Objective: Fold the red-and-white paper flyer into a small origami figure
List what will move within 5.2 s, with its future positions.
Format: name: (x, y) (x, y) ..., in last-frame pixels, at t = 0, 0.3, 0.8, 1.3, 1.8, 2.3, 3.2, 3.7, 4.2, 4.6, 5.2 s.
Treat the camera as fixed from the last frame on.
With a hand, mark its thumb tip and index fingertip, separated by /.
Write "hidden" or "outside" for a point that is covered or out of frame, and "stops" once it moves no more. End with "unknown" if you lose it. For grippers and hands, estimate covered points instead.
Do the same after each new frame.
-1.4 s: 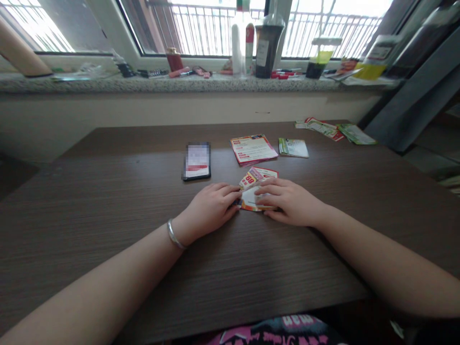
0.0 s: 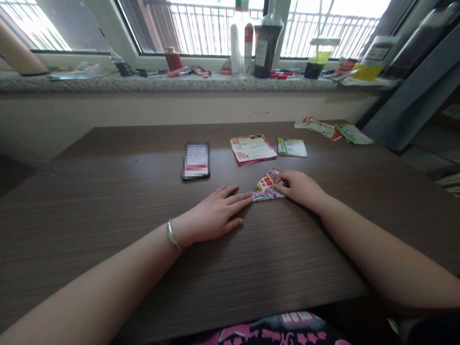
red-and-white paper flyer: (267, 188) (269, 187) (266, 183) (274, 182) (273, 182) (272, 183) (273, 182) (257, 177) stops
left hand: (241, 221)/(254, 199) (242, 223)/(255, 203) (243, 222)/(257, 202) (243, 222)/(257, 203) (244, 221)/(255, 204) (246, 218)/(255, 204) (238, 213)/(251, 207) stops
right hand: (273, 186)/(275, 187) (275, 185)/(278, 186) (264, 193)/(262, 193) (261, 196)/(262, 196) (260, 195)/(262, 195) (260, 195)/(263, 195) (261, 196)/(264, 195) (260, 192)/(257, 186) (260, 201)/(252, 199) (261, 198)/(253, 198) (266, 194)/(256, 197)

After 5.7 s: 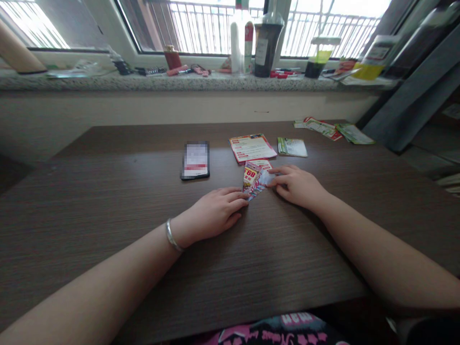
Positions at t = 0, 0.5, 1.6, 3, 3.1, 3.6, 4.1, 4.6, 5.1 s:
red-and-white paper flyer: (257, 176) (257, 177) (257, 176) (261, 177) (263, 177) (263, 178) (263, 180) (251, 186) (249, 194)
left hand: (241, 215)/(250, 206) (240, 215)/(249, 207) (245, 211)/(252, 202) (239, 215)/(249, 207) (239, 214)/(249, 207) (238, 213)/(247, 207) (238, 213)/(245, 209) (243, 214)/(247, 214) (243, 220)/(246, 190)
right hand: (276, 186)/(268, 187) (287, 177)/(280, 178) (263, 199)/(254, 199) (266, 202)/(254, 202) (264, 205)/(252, 204) (268, 201)/(255, 199) (278, 189)/(277, 195) (270, 191)/(264, 188) (263, 196)/(259, 192)

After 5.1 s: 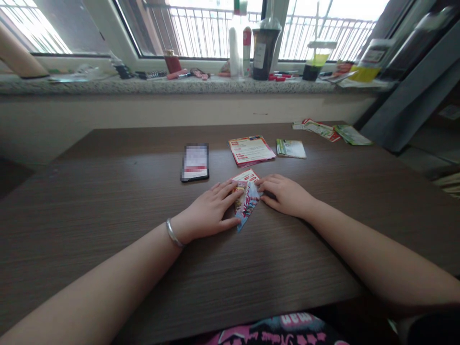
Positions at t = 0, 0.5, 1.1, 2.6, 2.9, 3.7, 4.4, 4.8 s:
left hand: (241, 221)/(244, 192) (240, 212)/(246, 198) (237, 205)/(244, 200) (237, 207)/(249, 200) (236, 205)/(243, 197) (221, 202)/(224, 199) (223, 203)/(226, 192) (222, 203)/(226, 192)
right hand: (260, 198)/(257, 194) (260, 195)/(252, 173) (262, 202)/(255, 195) (262, 201)/(249, 191) (263, 205)/(251, 192) (273, 199)/(261, 191) (269, 198)/(262, 198) (272, 196)/(269, 198)

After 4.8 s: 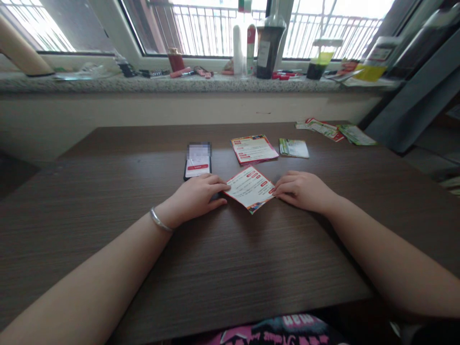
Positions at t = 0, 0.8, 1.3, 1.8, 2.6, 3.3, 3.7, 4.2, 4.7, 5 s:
left hand: (226, 200)/(230, 190) (233, 193)/(231, 178) (234, 195)/(235, 181) (230, 193)/(234, 180) (227, 189)/(232, 191) (233, 210)/(242, 206) (239, 210)/(248, 199) (239, 212)/(247, 201) (242, 215)/(243, 204) (245, 205)/(241, 209)
right hand: (277, 195)/(273, 196) (265, 187)/(265, 178) (265, 192)/(266, 178) (273, 190)/(267, 181) (275, 187)/(267, 187) (267, 205)/(258, 207) (263, 210)/(254, 204) (263, 204)/(261, 206) stops

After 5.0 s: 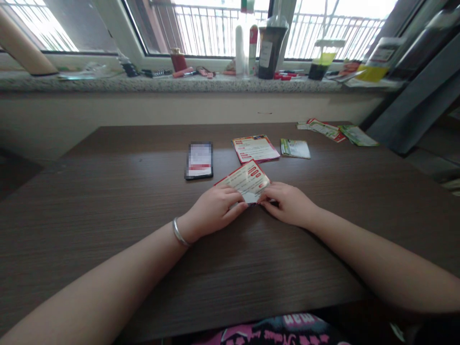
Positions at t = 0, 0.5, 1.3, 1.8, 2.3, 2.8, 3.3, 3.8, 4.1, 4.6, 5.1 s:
left hand: (247, 206)/(243, 210) (241, 198)/(236, 205) (237, 200)/(234, 203) (235, 197)/(234, 200) (234, 195)/(233, 197) (238, 198)/(240, 198) (235, 197)/(238, 196) (236, 196)/(238, 196) (236, 197)/(238, 195) (239, 198)/(238, 196) (240, 203)/(243, 196)
right hand: (264, 203)/(262, 206) (263, 203)/(261, 206) (261, 205)/(256, 205) (261, 204)/(254, 201) (260, 202)/(252, 200) (260, 202)/(252, 198) (261, 202)/(253, 198) (260, 201)/(254, 198) (260, 201)/(253, 198) (260, 199)/(252, 196) (262, 198)/(257, 195)

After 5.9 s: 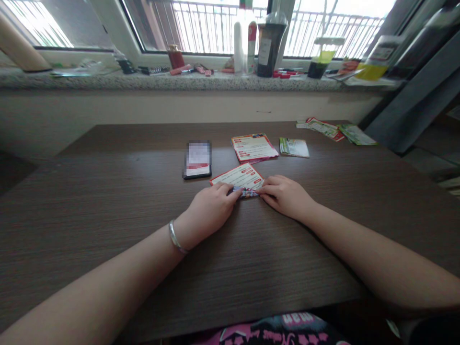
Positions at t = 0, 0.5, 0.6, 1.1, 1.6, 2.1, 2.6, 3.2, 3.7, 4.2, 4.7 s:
left hand: (233, 201)/(242, 192) (234, 202)/(242, 192) (237, 204)/(243, 192) (243, 207)/(248, 193) (246, 215)/(251, 198) stops
right hand: (261, 195)/(257, 195) (263, 195)/(260, 195) (264, 196)/(260, 195) (263, 197)/(260, 197) (264, 197)/(260, 196) (264, 198)/(260, 197) (263, 202)/(254, 199) (268, 198)/(257, 197) (276, 193)/(265, 197) (284, 192)/(274, 198) (289, 190)/(282, 197)

